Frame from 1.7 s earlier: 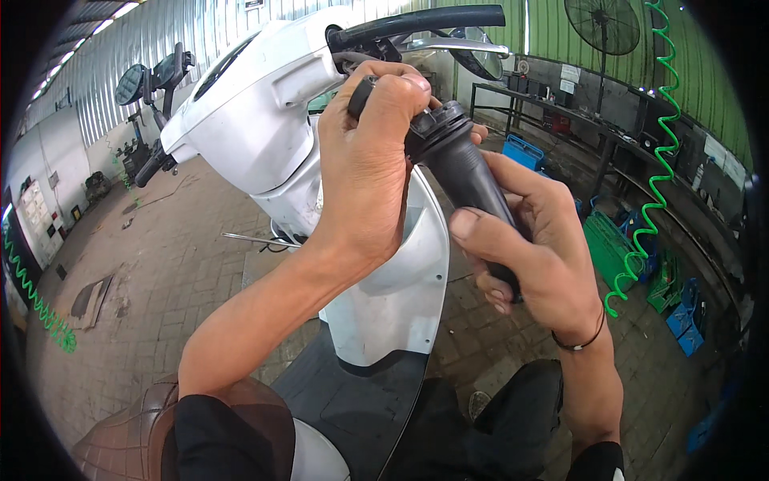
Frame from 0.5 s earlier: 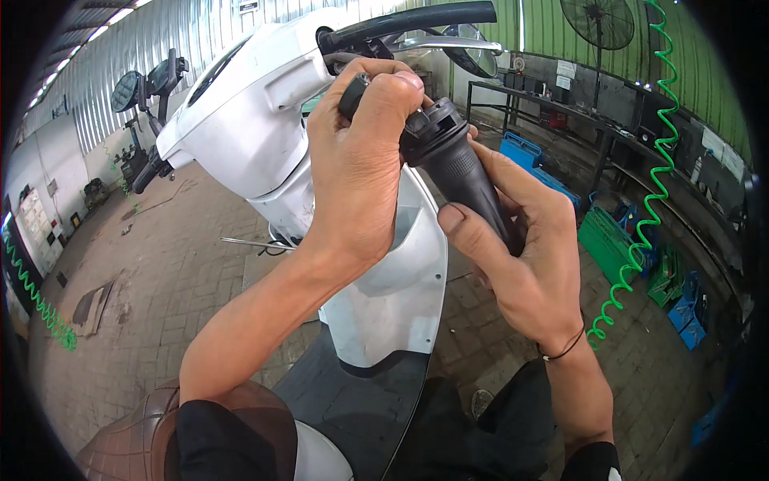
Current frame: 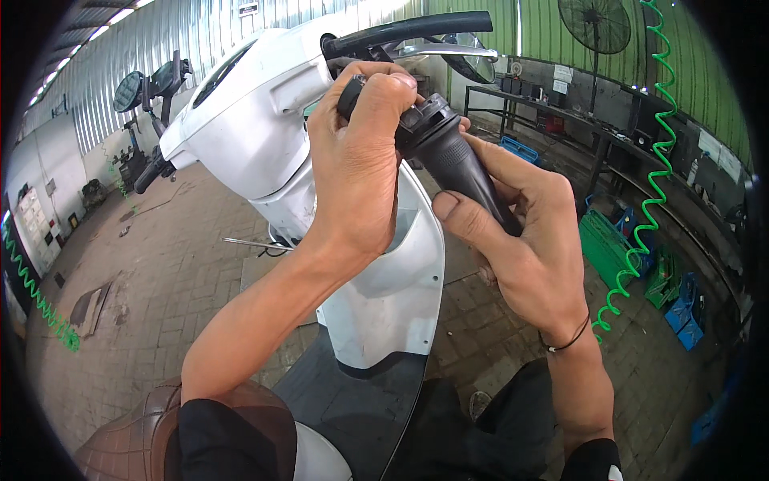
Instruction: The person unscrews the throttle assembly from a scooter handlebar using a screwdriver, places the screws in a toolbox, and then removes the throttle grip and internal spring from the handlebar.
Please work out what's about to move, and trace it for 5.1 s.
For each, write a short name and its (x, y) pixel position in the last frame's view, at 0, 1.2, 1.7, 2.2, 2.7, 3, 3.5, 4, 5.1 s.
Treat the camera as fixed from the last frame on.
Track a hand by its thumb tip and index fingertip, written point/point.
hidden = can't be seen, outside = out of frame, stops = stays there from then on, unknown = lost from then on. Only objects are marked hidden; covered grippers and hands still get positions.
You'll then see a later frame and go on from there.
black throttle grip with switch housing: (442, 152) (436, 151) (426, 144) (426, 149) (431, 157) (427, 148) (420, 135) (434, 129) (418, 146)
left hand: (402, 80)/(415, 88) (395, 75)/(409, 79) (415, 85)/(404, 74) (417, 89)/(404, 78) (422, 89)/(407, 82) (411, 79)/(408, 79) (404, 79)/(404, 88) (410, 61)/(401, 68) (399, 94)/(396, 83)
right hand: (439, 206)/(449, 149) (438, 192)/(446, 135) (431, 195)/(435, 147) (429, 203)/(438, 151) (433, 214)/(438, 164) (435, 203)/(446, 132) (461, 188)/(456, 115) (452, 185)/(460, 119) (437, 206)/(431, 155)

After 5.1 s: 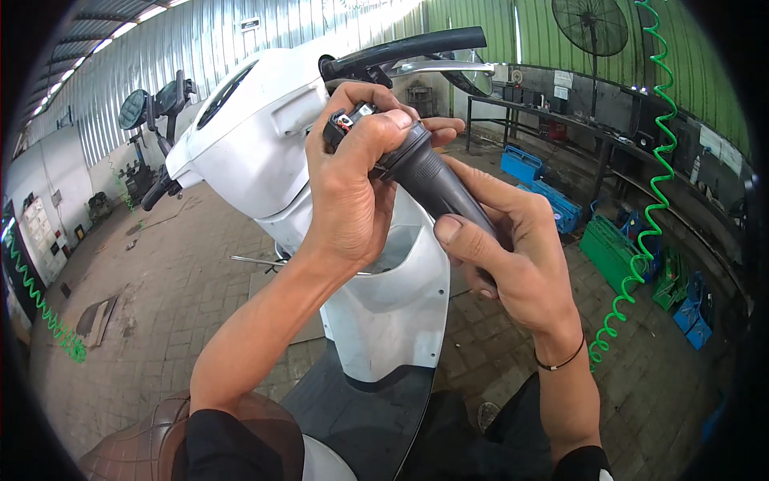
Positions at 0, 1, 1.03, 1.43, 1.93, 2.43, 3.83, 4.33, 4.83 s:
black throttle grip with switch housing: (419, 168) (423, 169) (423, 169) (423, 173) (436, 192) (366, 225) hidden hidden hidden
left hand: (399, 118)/(396, 106) (385, 112)/(397, 96) (384, 112)/(396, 96) (393, 121)/(400, 104) (408, 123)/(412, 116) (313, 144)/(323, 112) unknown
right hand: (440, 228)/(433, 176) (433, 225)/(435, 171) (434, 227)/(432, 181) (440, 231)/(443, 178) (483, 241)/(453, 202) (513, 274)/(502, 260) unknown

